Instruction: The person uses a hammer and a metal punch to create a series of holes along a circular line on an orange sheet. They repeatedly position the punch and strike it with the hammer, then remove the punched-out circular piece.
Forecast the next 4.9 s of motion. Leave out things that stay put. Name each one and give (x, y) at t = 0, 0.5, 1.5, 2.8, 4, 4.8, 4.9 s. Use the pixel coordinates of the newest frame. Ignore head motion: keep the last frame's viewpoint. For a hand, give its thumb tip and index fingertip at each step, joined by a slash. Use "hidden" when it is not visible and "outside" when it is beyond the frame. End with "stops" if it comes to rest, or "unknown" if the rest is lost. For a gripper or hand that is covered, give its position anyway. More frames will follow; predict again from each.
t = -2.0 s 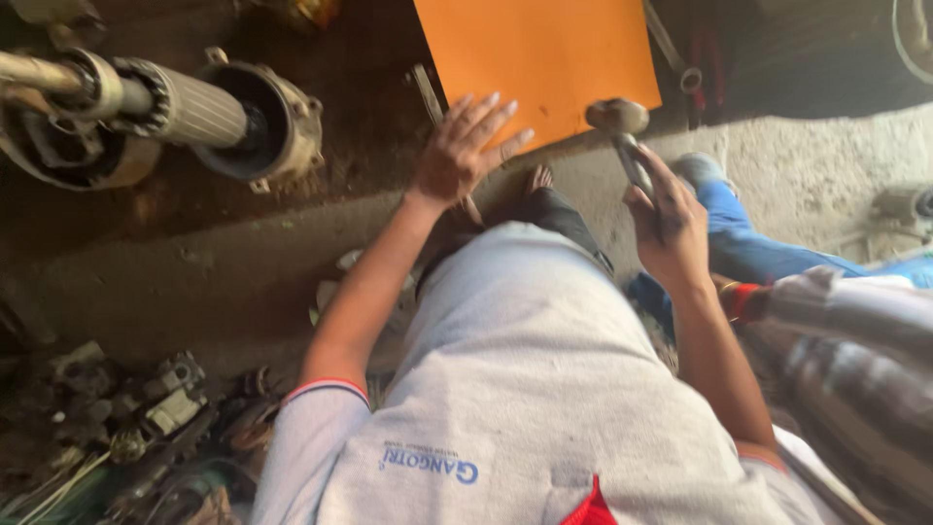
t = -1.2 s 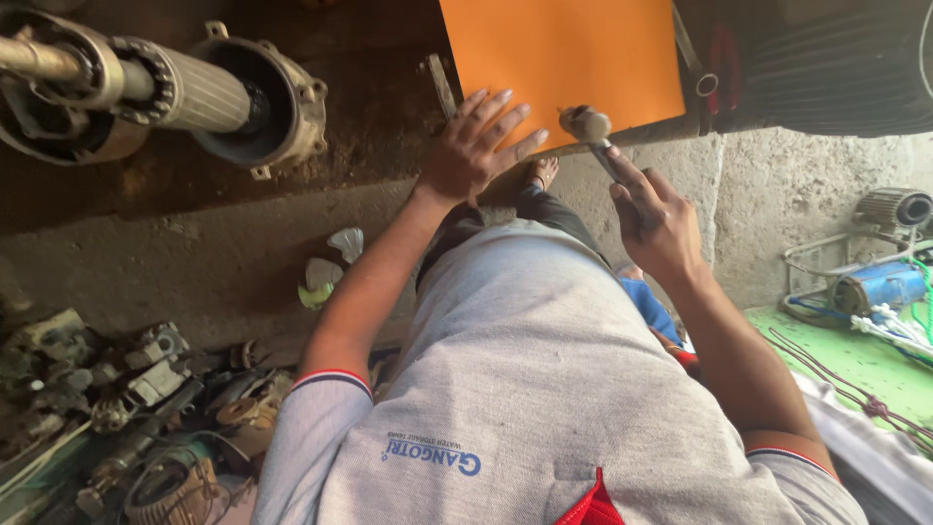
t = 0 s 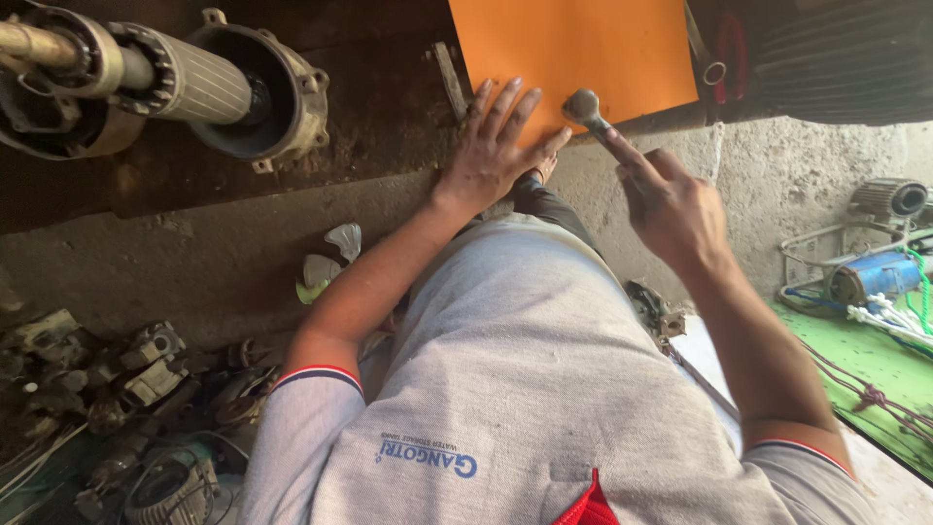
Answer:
small metal hammer: (599, 128) (618, 117) (636, 139) (696, 103) (523, 127) (529, 114) (541, 114)
left hand: (522, 137)/(572, 128) (523, 138)/(573, 127) (565, 158)/(566, 127) (439, 100)/(416, 101) (468, 103)/(456, 115) stops
right hand: (620, 172)/(609, 137) (631, 159)/(630, 118) (638, 177)/(649, 147) (697, 156)/(710, 114) (560, 149)/(531, 126) (562, 139)/(545, 117) (572, 137)/(552, 113)

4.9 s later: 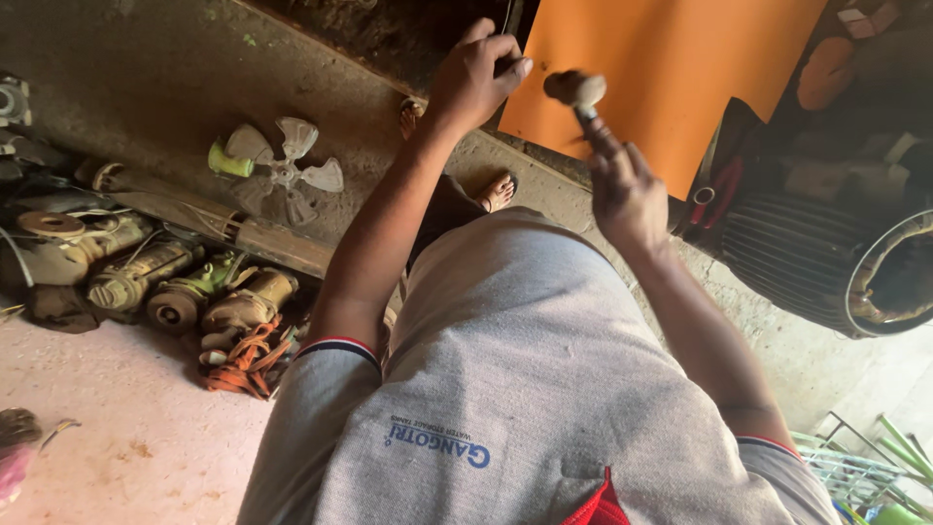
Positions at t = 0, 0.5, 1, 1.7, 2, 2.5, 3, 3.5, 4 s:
small metal hammer: (588, 117) (565, 93) (578, 86) (587, 105) (562, 95) (559, 91) (577, 89) (591, 87) (609, 110)
left hand: (528, 64)/(506, 70) (530, 64)/(505, 71) (527, 63)/(503, 66) (523, 63)/(502, 69) (527, 68)/(505, 68) (526, 65)/(507, 63) (530, 61)/(507, 62) (525, 62)/(504, 64) (519, 53)/(504, 37)
right hand: (598, 155)/(598, 121) (595, 136)/(586, 106) (598, 129)/(597, 105) (605, 146)/(600, 107) (602, 125)/(576, 99) (597, 132)/(577, 99) (602, 139)/(595, 100) (606, 143)/(611, 103) (620, 167)/(624, 121)

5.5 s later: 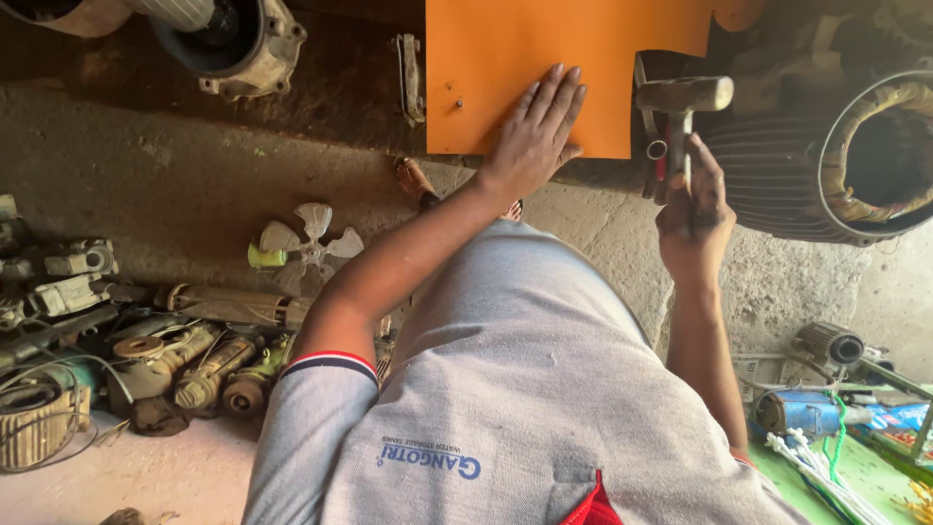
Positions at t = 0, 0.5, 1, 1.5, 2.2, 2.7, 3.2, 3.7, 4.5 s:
small metal hammer: (681, 127) (630, 121) (629, 109) (631, 106) (606, 109) (597, 106) (602, 109) (597, 97) (600, 113)
left hand: (589, 150)/(583, 81) (529, 139)/(570, 120) (557, 146)/(582, 116) (556, 153)/(579, 111) (540, 155)/(574, 124) (544, 149)/(571, 123) (539, 141)/(573, 122) (541, 145)/(569, 120) (533, 146)/(571, 127)
right hand: (680, 174)/(697, 135) (640, 164)/(644, 126) (639, 150)/(645, 114) (643, 153)/(647, 118) (617, 153)/(613, 113) (617, 150)/(613, 115) (616, 154)/(618, 123) (620, 141)/(614, 106) (616, 153)/(614, 122)

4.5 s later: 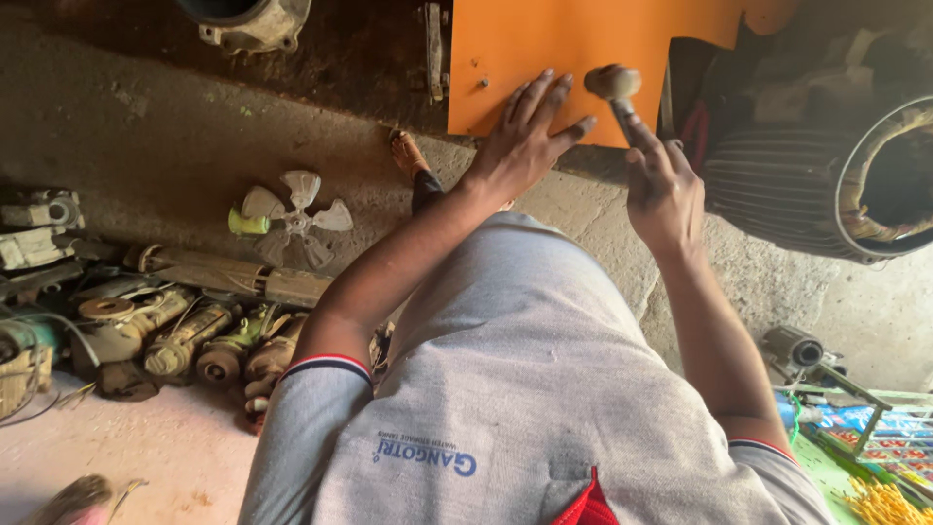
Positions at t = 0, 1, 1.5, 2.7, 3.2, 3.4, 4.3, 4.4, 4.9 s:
small metal hammer: (622, 108) (675, 134) (676, 131) (647, 33) (650, 32) (660, 39) (646, 10) (640, 10) (642, 41)
left hand: (545, 135)/(587, 117) (585, 88)/(585, 88) (579, 76)/(590, 72) outside outside outside (559, 17)/outside stops
right hand: (635, 151)/(636, 119) (675, 179)/(687, 142) (670, 178)/(687, 144) (640, 93)/(657, 52) (646, 86)/(663, 45) (647, 89)/(669, 57) (649, 73)/(654, 37) (642, 68)/(647, 23) (637, 103)/(650, 54)

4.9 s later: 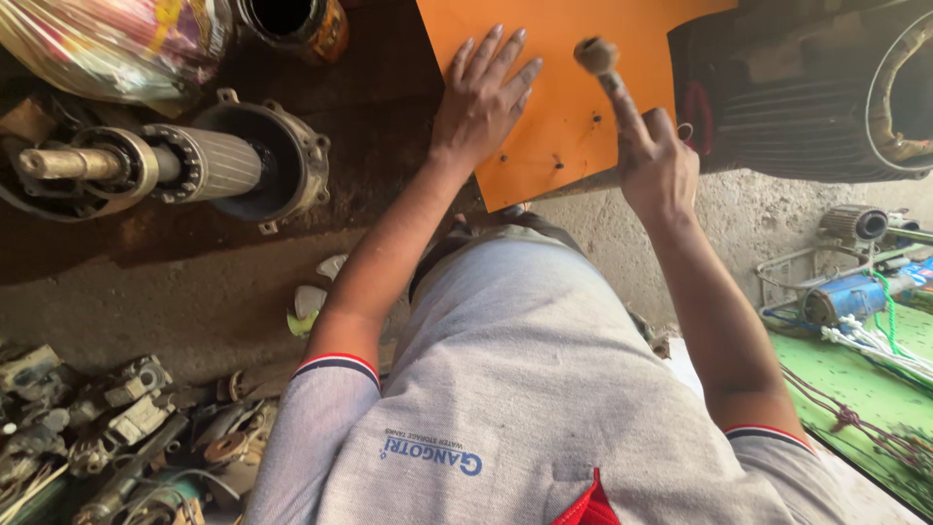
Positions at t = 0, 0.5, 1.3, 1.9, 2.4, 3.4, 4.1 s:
small metal hammer: (608, 80) (618, 84) (587, 59) (639, 81) (607, 98) (514, 95) (524, 80)
left hand: (522, 92)/(534, 62) (523, 95)/(537, 64) (531, 80)/(530, 70) (536, 94)/(536, 89) (459, 92)/(447, 71) (456, 87)/(441, 61) (452, 89)/(439, 63)
right hand: (625, 132)/(620, 90) (625, 123)/(634, 100) (611, 98)/(608, 67) (654, 129)/(657, 91) (633, 141)/(627, 106) (546, 130)/(531, 99) (553, 119)/(544, 89)

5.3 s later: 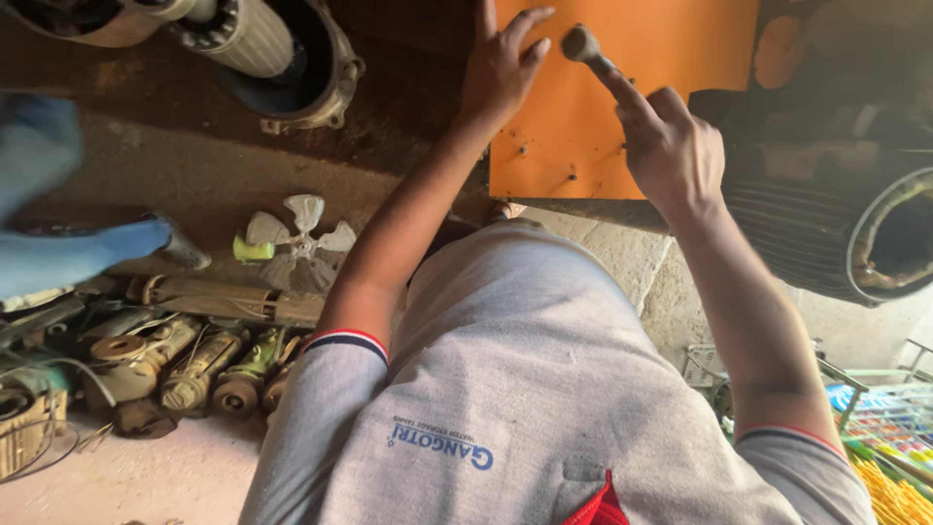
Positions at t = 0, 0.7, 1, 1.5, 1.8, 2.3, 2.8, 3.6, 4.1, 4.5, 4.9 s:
small metal hammer: (598, 64) (619, 36) (601, 35) (671, 46) (694, 113) (706, 147) (718, 137) (728, 158) (714, 157) (701, 156) (701, 156)
left hand: (546, 36)/(542, 4) (549, 40)/(547, 8) (551, 41)/(549, 4) (568, 46)/(566, 43) (571, 54)/(570, 57) (577, 110)/(611, 79) (612, 97)/(620, 75) (571, 174)/(582, 167) (514, 120)/(515, 123) (515, 119)/(520, 117) (511, 118)/(518, 116)
right hand: (622, 113)/(609, 76) (641, 82)/(640, 52) (640, 82)/(632, 50) (686, 96)/(693, 54) (700, 168)/(707, 128) (709, 195)/(718, 159) (724, 187)/(735, 150) (702, 215)/(731, 177) (672, 179)/(678, 150) (575, 152)/(570, 138) (608, 130)/(609, 113)

